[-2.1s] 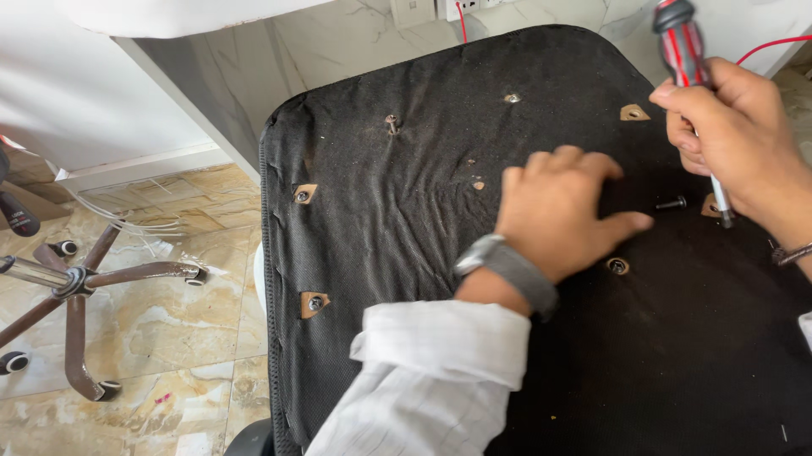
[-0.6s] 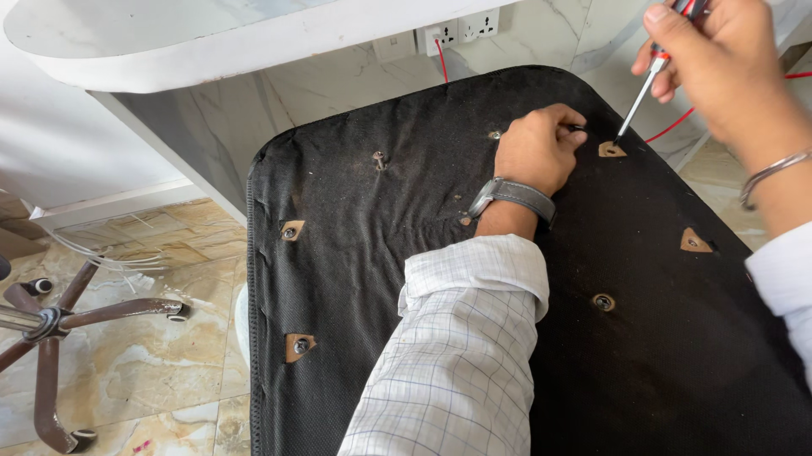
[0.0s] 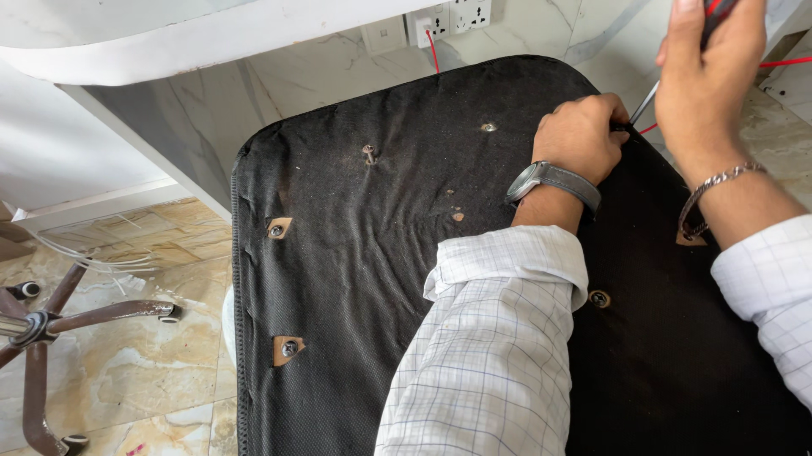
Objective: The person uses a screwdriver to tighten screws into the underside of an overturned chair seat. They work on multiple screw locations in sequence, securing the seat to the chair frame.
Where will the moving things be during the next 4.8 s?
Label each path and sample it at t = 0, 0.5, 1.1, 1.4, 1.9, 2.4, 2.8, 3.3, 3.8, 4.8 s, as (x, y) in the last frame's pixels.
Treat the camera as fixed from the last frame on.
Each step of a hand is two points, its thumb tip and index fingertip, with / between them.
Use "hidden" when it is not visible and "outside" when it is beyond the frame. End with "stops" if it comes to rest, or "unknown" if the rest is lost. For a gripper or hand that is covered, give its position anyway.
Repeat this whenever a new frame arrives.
red and black screwdriver: (695, 41) (657, 60) (666, 44) (660, 50) (690, 46) (671, 52) (653, 51) (640, 58) (643, 57) (652, 51)
left hand: (623, 136)/(621, 125) (611, 139)/(613, 123) (607, 142)/(617, 126) (603, 144)/(612, 126) (627, 139)/(623, 128) (615, 146)/(617, 130) (611, 142)/(601, 123) stops
right hand: (684, 1)/(682, 9) (621, 64)/(614, 83) (636, 41)/(623, 82) (631, 48)/(621, 81) (659, 37)/(642, 66) (650, 35)/(628, 86) (623, 61)/(615, 69) (618, 75)/(602, 88) (622, 73)/(605, 87) (626, 71)/(626, 85)

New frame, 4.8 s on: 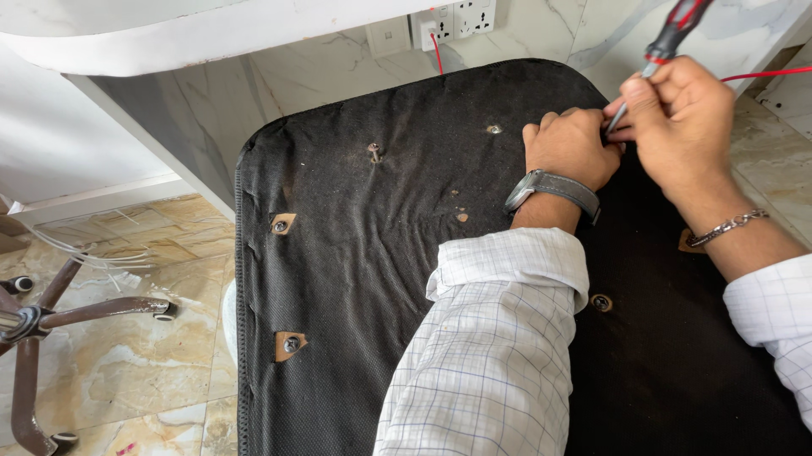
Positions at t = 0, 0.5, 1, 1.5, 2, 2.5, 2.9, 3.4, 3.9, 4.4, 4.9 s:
red and black screwdriver: (656, 60) (644, 61) (642, 66) (646, 69) (661, 62) (714, 45) (690, 56) (685, 61) (659, 75) (712, 61) (709, 54)
left hand: (615, 150)/(604, 135) (608, 147)/(596, 139) (612, 146)/(601, 138) (611, 144)/(600, 136) (615, 143)/(601, 131) (614, 145)/(602, 137) (621, 142)/(610, 135) (619, 143)/(606, 130) (639, 153)/(628, 125) (624, 154)/(620, 124) (622, 136)/(624, 126)
right hand: (630, 79)/(630, 92) (618, 85)/(624, 94) (619, 85)/(627, 103) (627, 86)/(631, 99) (636, 81)/(642, 97) (680, 55)/(684, 62) (658, 65)/(662, 66) (656, 72)/(656, 75) (634, 94)/(634, 106) (679, 75)/(682, 92) (676, 73)/(681, 86)

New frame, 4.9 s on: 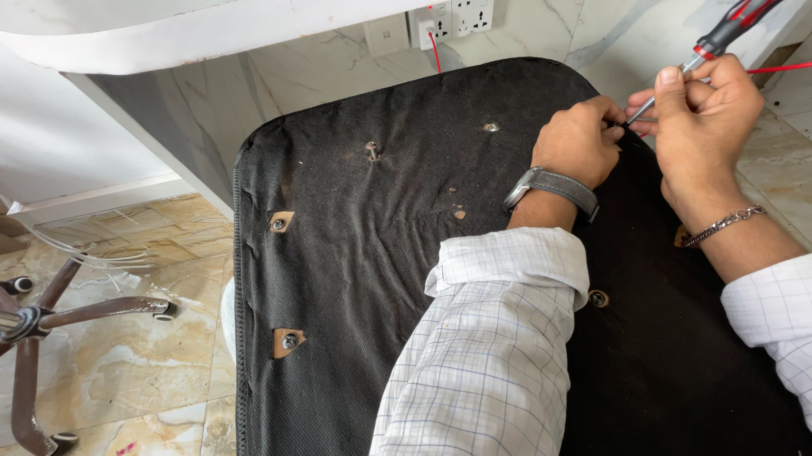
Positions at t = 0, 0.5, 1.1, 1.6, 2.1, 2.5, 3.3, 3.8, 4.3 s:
red and black screwdriver: (703, 53) (685, 52) (691, 53) (686, 54) (687, 52) (690, 52) (679, 58) stops
left hand: (619, 135)/(620, 124) (615, 142)/(607, 128) (614, 139)/(617, 112) (618, 139)/(617, 123) (617, 140)/(611, 125) (628, 152)/(616, 136) (628, 144)/(616, 130) (628, 139)/(614, 130) (624, 135)/(614, 131)
right hand: (670, 72)/(676, 85) (653, 73)/(661, 87) (658, 63)/(671, 78) (659, 66)/(668, 85) (653, 65)/(664, 77) (659, 65)/(671, 87) (651, 80)/(658, 90) (645, 72)/(656, 82) (645, 80)/(632, 77)

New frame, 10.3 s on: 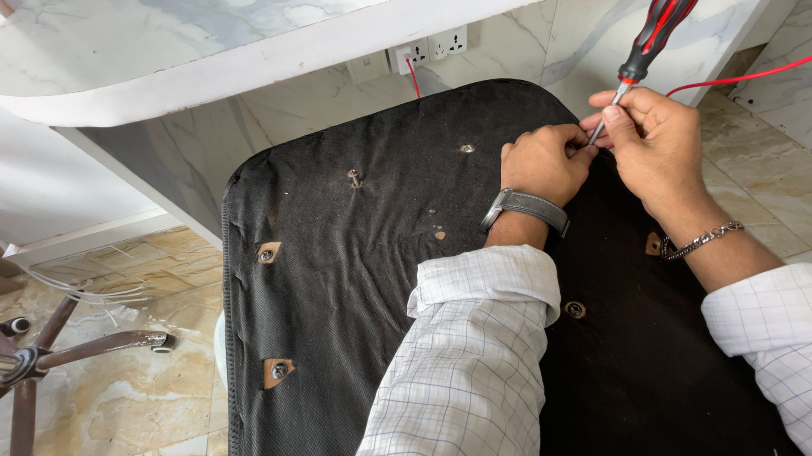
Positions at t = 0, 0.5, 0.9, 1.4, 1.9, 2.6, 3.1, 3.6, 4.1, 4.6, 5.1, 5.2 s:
red and black screwdriver: (627, 81) (620, 78) (618, 82) (622, 80) (619, 92) (614, 83) (617, 85) (615, 86) (620, 88) (614, 88) (607, 87) (606, 89)

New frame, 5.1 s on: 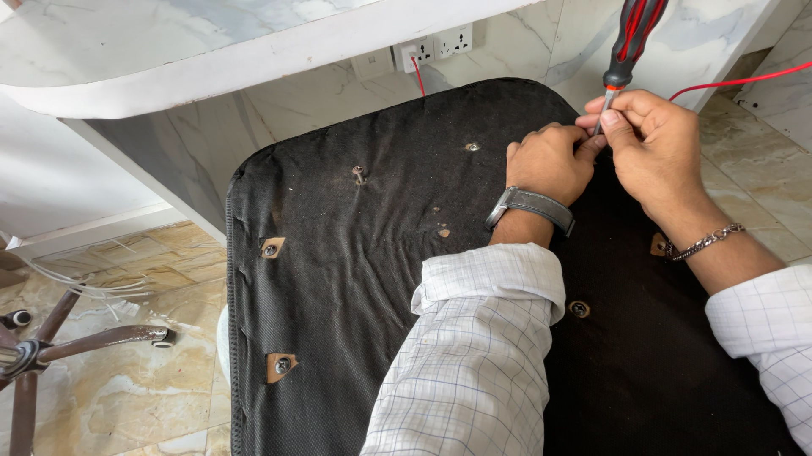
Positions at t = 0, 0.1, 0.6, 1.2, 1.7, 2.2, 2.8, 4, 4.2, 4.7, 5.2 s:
right hand: (603, 111)/(592, 111) (604, 112)/(597, 112) (610, 106)/(606, 105) (606, 109)/(606, 109) (608, 109)/(611, 106) (604, 107)/(607, 103) (612, 105)/(599, 102) stops

